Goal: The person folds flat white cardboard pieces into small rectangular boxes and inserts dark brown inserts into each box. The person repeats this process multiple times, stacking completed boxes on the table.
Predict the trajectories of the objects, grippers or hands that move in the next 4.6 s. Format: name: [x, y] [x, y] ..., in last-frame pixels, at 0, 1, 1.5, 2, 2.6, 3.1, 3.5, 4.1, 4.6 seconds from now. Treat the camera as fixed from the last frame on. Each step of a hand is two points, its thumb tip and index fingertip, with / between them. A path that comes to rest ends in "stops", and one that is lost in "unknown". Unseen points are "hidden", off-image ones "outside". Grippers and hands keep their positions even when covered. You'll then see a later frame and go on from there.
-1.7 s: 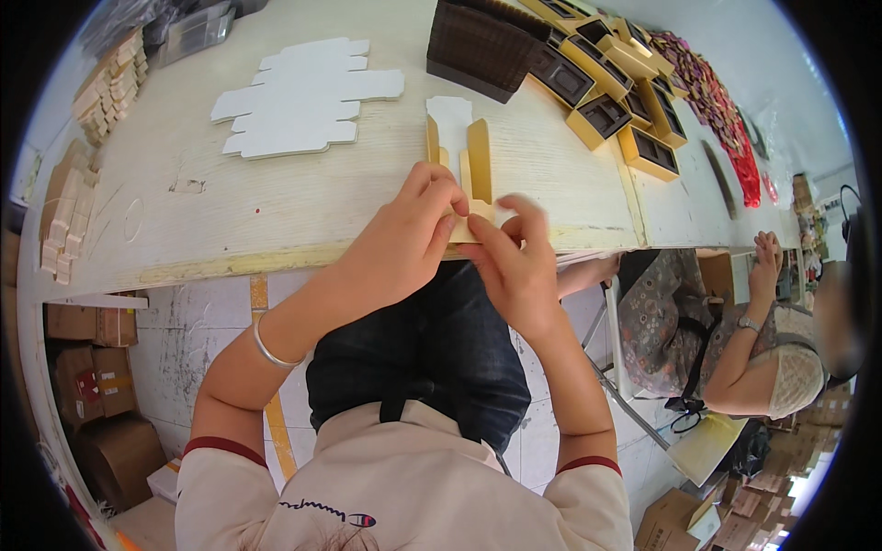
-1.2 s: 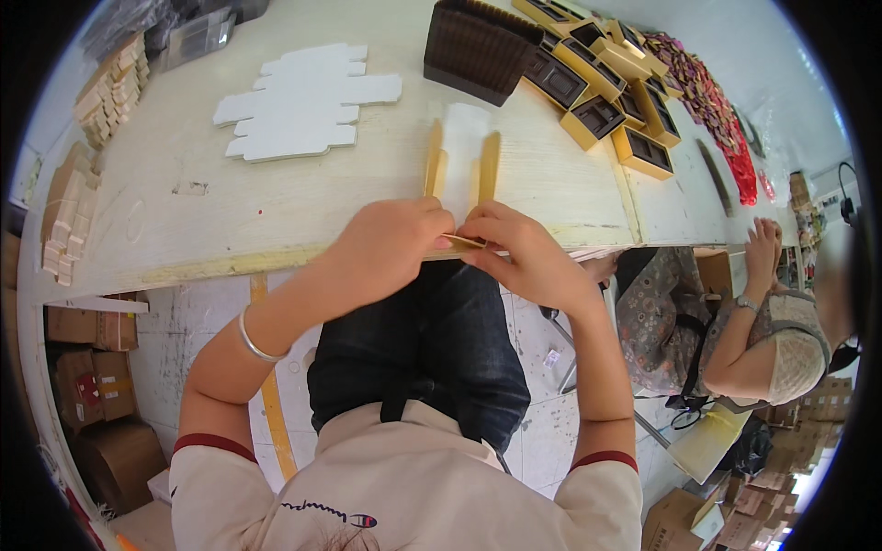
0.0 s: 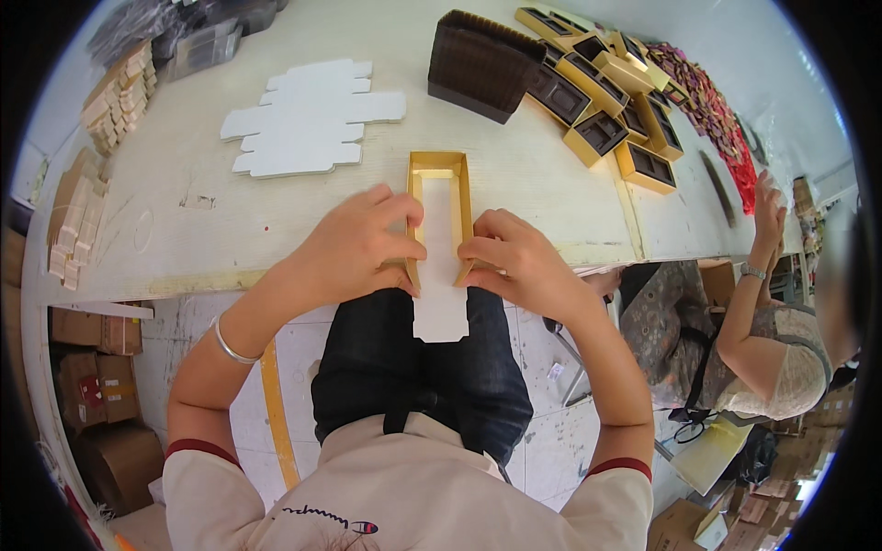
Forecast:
gold and white cardboard box: [438, 223] [434, 210] [437, 211] [433, 230] [417, 219] [416, 218] [417, 218] [418, 216] [410, 220]
dark brown plastic insert: [492, 33] [492, 33] [492, 33] [492, 33] [484, 39] [487, 44] [488, 44] [498, 10] [461, 207]
left hand: [405, 279]/[417, 257] [427, 254]/[433, 226] [434, 270]/[425, 264] [415, 265]/[412, 222] [391, 263]/[388, 182] [393, 261]/[390, 184] [393, 261]/[391, 185] [391, 259]/[391, 182] [394, 262]/[391, 167]
right hand: [467, 277]/[467, 257] [454, 251]/[458, 242] [449, 268]/[448, 259] [455, 256]/[457, 244] [517, 66]/[524, 66] [518, 66]/[526, 68] [517, 63]/[524, 67] [543, 30]/[538, 22] [460, 148]/[496, 187]

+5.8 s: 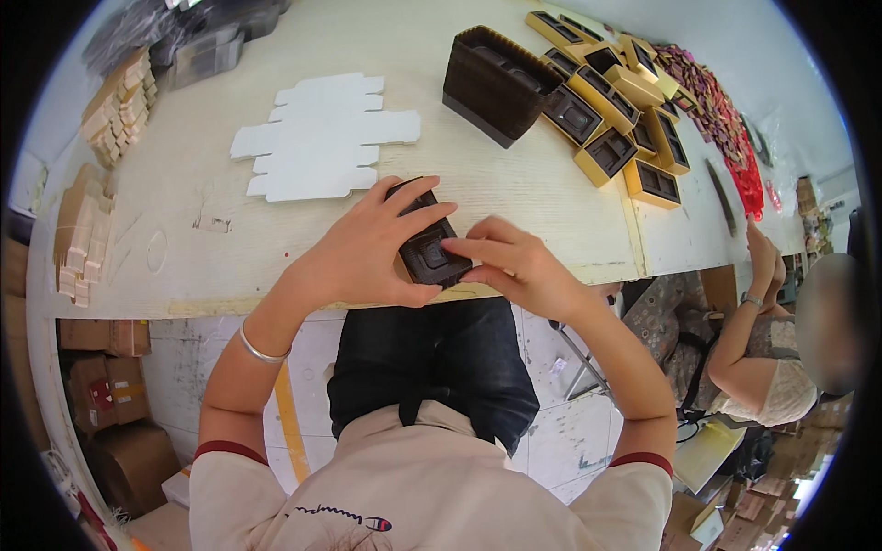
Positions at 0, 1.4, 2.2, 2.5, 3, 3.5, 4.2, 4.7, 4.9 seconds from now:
gold and white cardboard box: [427, 237] [429, 228] [439, 227] [463, 284] [505, 114] outside hidden hidden hidden
dark brown plastic insert: [427, 234] [432, 222] [440, 222] [466, 278] [506, 110] outside hidden hidden hidden
gold and white cardboard box: [324, 135] [324, 135] [324, 135] [324, 135] [325, 134] [441, 211] [460, 240] [462, 239] [472, 272]
left hand: [427, 294]/[451, 210] [429, 257]/[417, 212] [443, 281]/[451, 227] [392, 255]/[378, 209] [342, 194]/[324, 184] [426, 299]/[425, 282] [442, 312]/[449, 287] [454, 272]/[446, 257] [443, 284]/[437, 268]
right hand: [470, 280]/[451, 252] [459, 260]/[464, 239] [466, 274]/[477, 236] [506, 314]/[512, 269] [549, 200]/[561, 159] [489, 296]/[486, 281] [488, 308]/[485, 279] [480, 281]/[478, 272] [479, 328]/[465, 289]

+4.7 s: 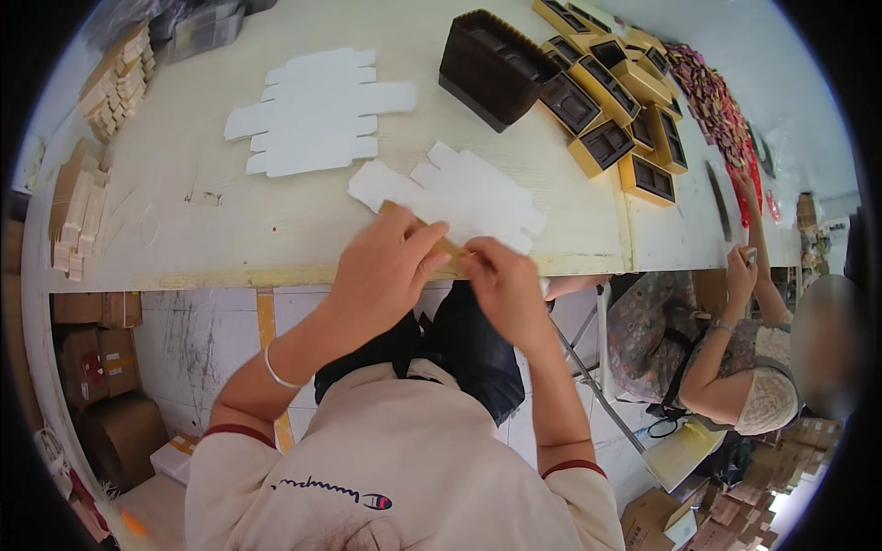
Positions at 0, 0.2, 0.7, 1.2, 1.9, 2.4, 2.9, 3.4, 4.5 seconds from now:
gold and white cardboard box: [448, 220] [456, 253] [452, 232] [455, 247] [459, 223] [461, 227] [463, 210] [465, 209] [469, 204]
left hand: [438, 252]/[431, 237] [427, 264]/[422, 247] [431, 196]/[461, 181] [436, 214]/[459, 208] [427, 237]/[457, 197] [408, 274]/[409, 247] [438, 259]/[425, 250] [450, 262]/[446, 258] [434, 251]/[432, 245]
right hand: [464, 262]/[463, 254] [461, 309]/[448, 269] [469, 281]/[476, 263] [460, 291]/[459, 270] [438, 270]/[440, 245] [449, 284]/[463, 265] [457, 283]/[448, 250] [466, 269]/[473, 246] [457, 267]/[458, 251]

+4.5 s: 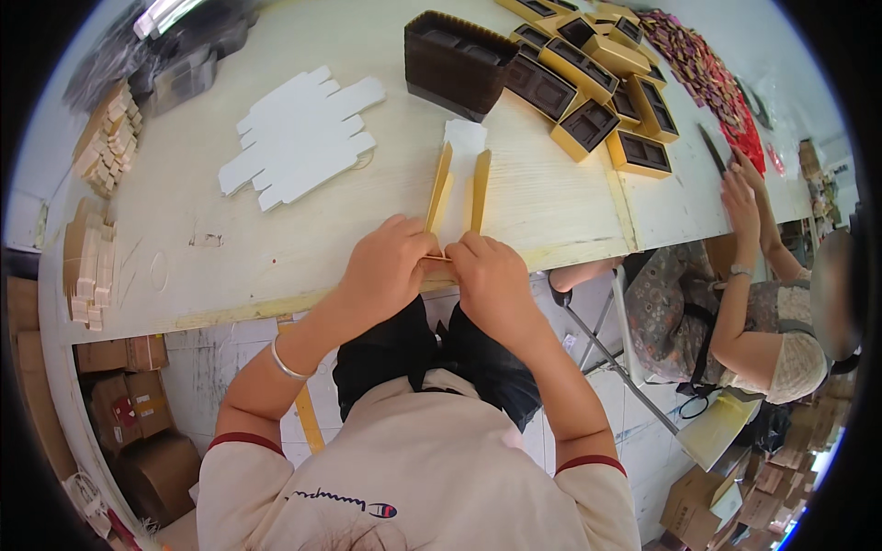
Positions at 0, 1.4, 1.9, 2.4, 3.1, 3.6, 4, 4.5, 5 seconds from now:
gold and white cardboard box: [455, 209] [435, 230] [432, 223] [432, 226] [429, 228] [438, 226] [438, 226] [437, 227] [442, 236]
dark brown plastic insert: [462, 39] [462, 39] [462, 39] [462, 39] [462, 39] [462, 39] [461, 43] outside [494, 235]
left hand: [430, 261]/[428, 255] [442, 286]/[432, 283] [433, 268]/[432, 243] [436, 285]/[431, 273] [423, 186]/[432, 183] [396, 195]/[399, 190] [397, 209]/[386, 189] [419, 265]/[407, 185] [421, 273]/[418, 188]
right hand: [457, 273]/[454, 257] [476, 305]/[451, 269] [457, 258]/[460, 241] [454, 286]/[448, 272] [445, 288]/[449, 282] [477, 166]/[481, 143] [486, 69]/[495, 71] [513, 16]/[511, 17] [500, 176]/[525, 204]

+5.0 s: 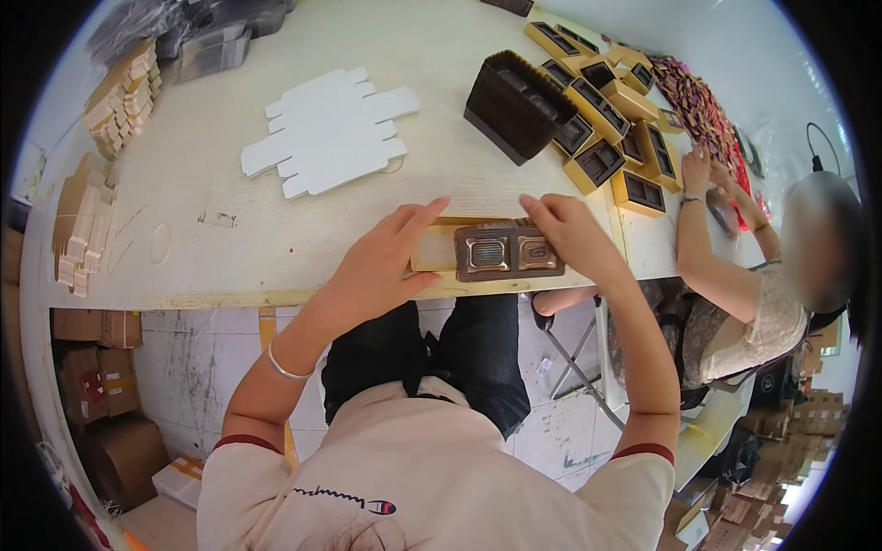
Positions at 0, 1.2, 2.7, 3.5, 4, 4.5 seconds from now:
dark brown plastic insert: [509, 252] [448, 236] hidden hidden hidden hidden
gold and white cardboard box: [329, 131] [329, 131] [386, 146] [446, 246] [455, 254] [439, 256]
left hand: [436, 280]/[446, 200] [446, 295]/[464, 222] [342, 212]/[360, 191] [421, 283]/[416, 271] [426, 278]/[406, 233] [421, 228]/[437, 215]
right hand: [520, 199]/[536, 228] [474, 284]/[478, 264] [511, 283]/[525, 243] [463, 291]/[465, 283] [419, 298]/[434, 249] [476, 306]/[480, 293]

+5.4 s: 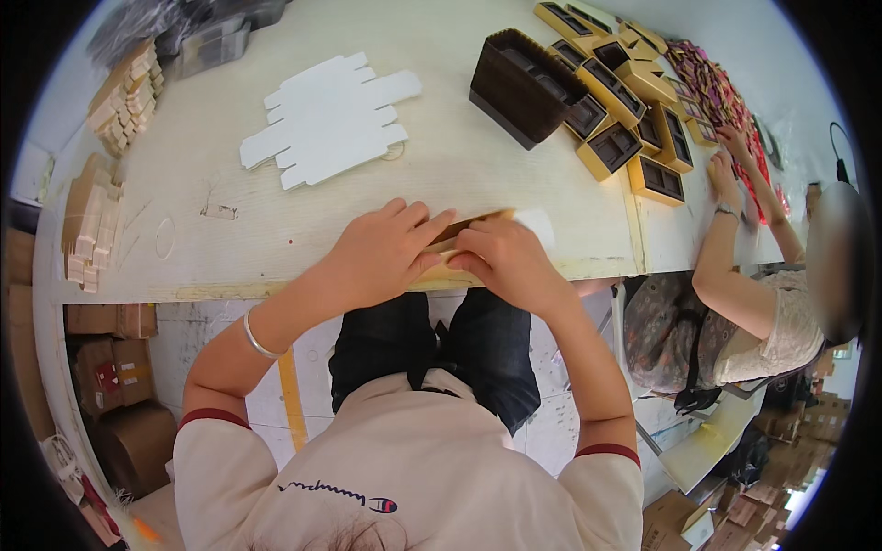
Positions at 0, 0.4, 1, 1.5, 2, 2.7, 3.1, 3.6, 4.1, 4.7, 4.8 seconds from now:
gold and white cardboard box: [455, 244] [458, 254] [463, 239] [450, 222] [461, 216] [454, 215] [443, 218] [435, 234] [434, 221] stops
left hand: [430, 259]/[452, 214] [428, 320]/[454, 266] [454, 300]/[449, 290] [457, 284]/[457, 252] [446, 269]/[452, 231] [442, 271]/[447, 263] [409, 265]/[403, 256] [409, 290]/[418, 269] [448, 275]/[444, 265] [431, 246]/[438, 228] [432, 242]/[437, 226]
right hand: [458, 262]/[466, 254] [459, 317]/[461, 295] [468, 302]/[467, 283] [469, 290]/[462, 269] [472, 272]/[466, 243] [467, 274]/[464, 260] [495, 228]/[499, 220] [492, 268]/[470, 246] [473, 286]/[456, 249] [457, 264]/[461, 244] [455, 261]/[460, 238]

